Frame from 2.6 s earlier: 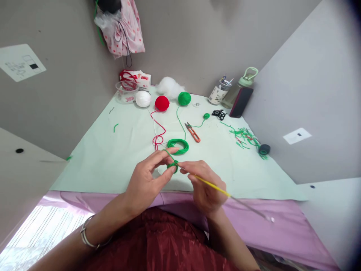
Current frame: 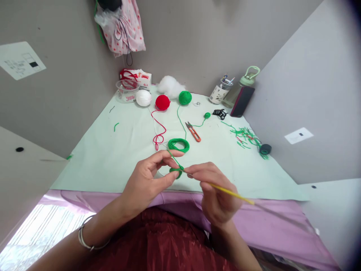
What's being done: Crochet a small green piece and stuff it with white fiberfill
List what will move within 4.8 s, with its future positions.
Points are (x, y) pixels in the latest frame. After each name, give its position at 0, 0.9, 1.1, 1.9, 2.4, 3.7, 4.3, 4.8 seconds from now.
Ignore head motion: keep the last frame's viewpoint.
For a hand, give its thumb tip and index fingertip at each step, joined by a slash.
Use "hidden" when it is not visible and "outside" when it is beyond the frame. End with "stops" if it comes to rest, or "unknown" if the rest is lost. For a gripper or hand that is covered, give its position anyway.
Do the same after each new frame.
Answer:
yellow-handled crochet hook: (230, 193) (196, 206) (211, 202) (221, 170) (220, 160) (218, 171) (220, 162) (229, 172)
small green crochet piece: (177, 172) (181, 170) (181, 176) (182, 178) (177, 174) (187, 177) (180, 175) (178, 175)
left hand: (179, 172)/(182, 156) (184, 167)/(183, 150) (186, 170)/(186, 151) (189, 174)/(190, 153) (182, 174)/(191, 158) (188, 174)/(189, 151) (186, 176)/(187, 150) (182, 173)/(186, 154)
right hand: (199, 182)/(190, 178) (183, 178)/(179, 173) (187, 178)/(185, 174) (202, 169)/(195, 169) (210, 161)/(202, 165) (198, 166)/(190, 166) (207, 162)/(199, 166) (207, 171)/(197, 174)

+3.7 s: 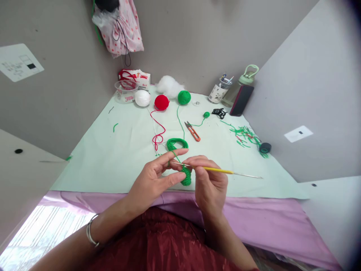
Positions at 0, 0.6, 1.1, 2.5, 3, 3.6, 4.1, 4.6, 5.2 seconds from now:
yellow-handled crochet hook: (217, 170) (218, 161) (227, 171) (226, 170) (201, 200) (217, 166) (224, 161) (221, 193) (227, 169)
small green crochet piece: (186, 176) (179, 174) (177, 174) (174, 170) (181, 172) (183, 177) (177, 174) (173, 170) (179, 174)
left hand: (187, 173)/(187, 150) (185, 176)/(186, 150) (181, 172)/(185, 154) (176, 166)/(180, 152) (185, 166)/(185, 146) (184, 174)/(190, 155) (181, 174)/(185, 155) (174, 169)/(182, 151) (181, 167)/(184, 150)
right hand: (196, 166)/(189, 165) (206, 161)/(197, 166) (206, 170)/(196, 173) (210, 166)/(201, 168) (185, 173)/(181, 168) (199, 164)/(189, 165) (207, 163)/(197, 166) (193, 180)/(184, 177) (210, 166)/(200, 166)

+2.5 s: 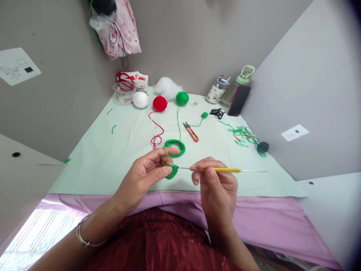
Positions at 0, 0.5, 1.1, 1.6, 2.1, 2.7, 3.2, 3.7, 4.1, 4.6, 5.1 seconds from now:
yellow-handled crochet hook: (223, 170) (198, 200) (215, 166) (221, 161) (219, 193) (224, 169) (213, 175) (219, 171) (219, 169) (226, 170) (224, 169)
small green crochet piece: (172, 171) (179, 173) (181, 178) (175, 175) (172, 170) (177, 174) (178, 176) (178, 176) (177, 175) stops
left hand: (174, 167)/(178, 153) (183, 167)/(183, 147) (182, 174)/(188, 156) (179, 175)/(183, 156) (173, 170)/(180, 151) (179, 168)/(182, 151) (179, 173)/(179, 142) (180, 173)/(181, 148) (178, 167)/(181, 157) (177, 165)/(177, 163) (177, 167)/(177, 165)
right hand: (207, 166)/(198, 169) (183, 174)/(179, 169) (197, 165)/(187, 165) (204, 163)/(195, 167) (191, 180)/(182, 178) (207, 167)/(198, 167) (191, 171)/(187, 168) (198, 168)/(191, 167) (198, 164)/(191, 163) (206, 165)/(197, 166) (203, 166)/(194, 167)

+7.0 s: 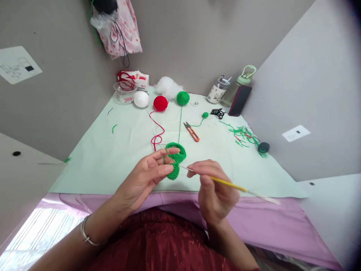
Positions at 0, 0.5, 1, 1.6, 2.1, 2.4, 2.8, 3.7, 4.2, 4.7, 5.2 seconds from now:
yellow-handled crochet hook: (226, 183) (194, 201) (211, 167) (245, 101) (256, 106) (290, 125) (338, 144) (203, 164) (254, 161) (253, 163) (224, 163)
small green crochet piece: (174, 171) (177, 176) (180, 175) (195, 164) (193, 155) (179, 145) (183, 148) (184, 153) (237, 157) (226, 163) (202, 159)
loose coil of green yarn: (175, 152) (175, 152) (175, 152) (184, 165) (184, 158) (165, 127) (169, 127) (174, 146) (117, 110) (138, 143) (138, 143)
left hand: (179, 167)/(180, 152) (183, 168)/(183, 150) (184, 170)/(174, 165) (195, 154)/(190, 157) (196, 151)/(190, 153) (177, 148)/(182, 128) (176, 151)/(189, 129) (183, 154)/(176, 135) (127, 121)/(130, 126) (188, 131)/(174, 154) (192, 159)/(189, 170)
right hand: (201, 175)/(190, 172) (184, 174)/(176, 171) (191, 165)/(183, 165) (225, 96)/(218, 100) (243, 97)/(231, 99) (297, 116)/(278, 124) (334, 160)/(322, 176) (188, 154)/(186, 152) (236, 151)/(234, 152) (233, 156)/(229, 157) (205, 153)/(203, 152)

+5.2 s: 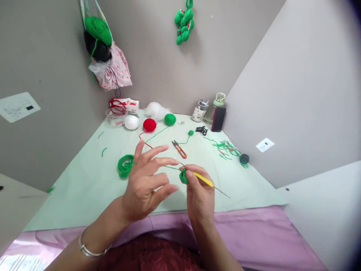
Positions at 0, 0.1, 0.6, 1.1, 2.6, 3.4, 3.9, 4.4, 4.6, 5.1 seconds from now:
yellow-handled crochet hook: (202, 178) (200, 179) (191, 190) (199, 182) (186, 220) (185, 212) (203, 179) (205, 171) (207, 173) (194, 223)
small green crochet piece: (184, 176) (182, 176) (172, 179) (175, 187) (169, 182) (168, 190) (175, 188) (170, 189) (169, 190) (166, 185)
left hand: (171, 178)/(171, 188) (174, 176)/(175, 175) (174, 183)/(174, 162) (174, 185)/(164, 148) (173, 181)/(168, 153) (173, 178)/(174, 163) (174, 184)/(178, 167) (175, 190)/(178, 168) (175, 190)/(178, 169) (171, 186)/(173, 166)
right hand: (186, 170)/(185, 169) (185, 170)/(183, 170) (179, 176)/(174, 171) (179, 180)/(176, 177) (177, 191)/(165, 188) (176, 188)/(169, 184) (184, 177)/(178, 177) (193, 173)/(185, 179) (192, 177)/(185, 181) (177, 195)/(168, 195)

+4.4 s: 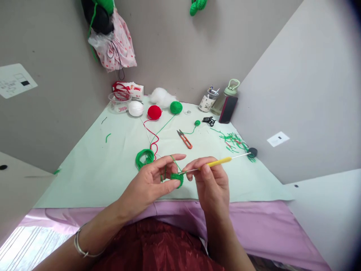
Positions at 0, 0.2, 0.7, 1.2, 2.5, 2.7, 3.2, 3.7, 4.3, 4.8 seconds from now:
yellow-handled crochet hook: (218, 162) (220, 165) (203, 214) (190, 207) (213, 189) (202, 209) (227, 175) (223, 176) (219, 202) (208, 214)
small green crochet piece: (177, 179) (176, 180) (173, 174) (175, 170) (179, 181) (176, 185) (170, 175) (172, 178) (172, 179) (176, 181)
left hand: (183, 180)/(186, 158) (182, 180)/(186, 158) (177, 176)/(181, 155) (178, 171)/(177, 150) (183, 176)/(186, 157) (182, 171)/(188, 160) (175, 168)/(173, 165) (177, 169)/(175, 170) (176, 170)/(177, 172) (180, 174)/(178, 169)
right hand: (204, 164)/(194, 169) (203, 168)/(195, 172) (184, 185)/(176, 185) (182, 181)/(172, 177) (186, 177)/(180, 174) (186, 181)/(179, 176) (207, 171)/(200, 171) (201, 171)/(194, 172) (191, 184)/(185, 180) (187, 185)/(181, 180)

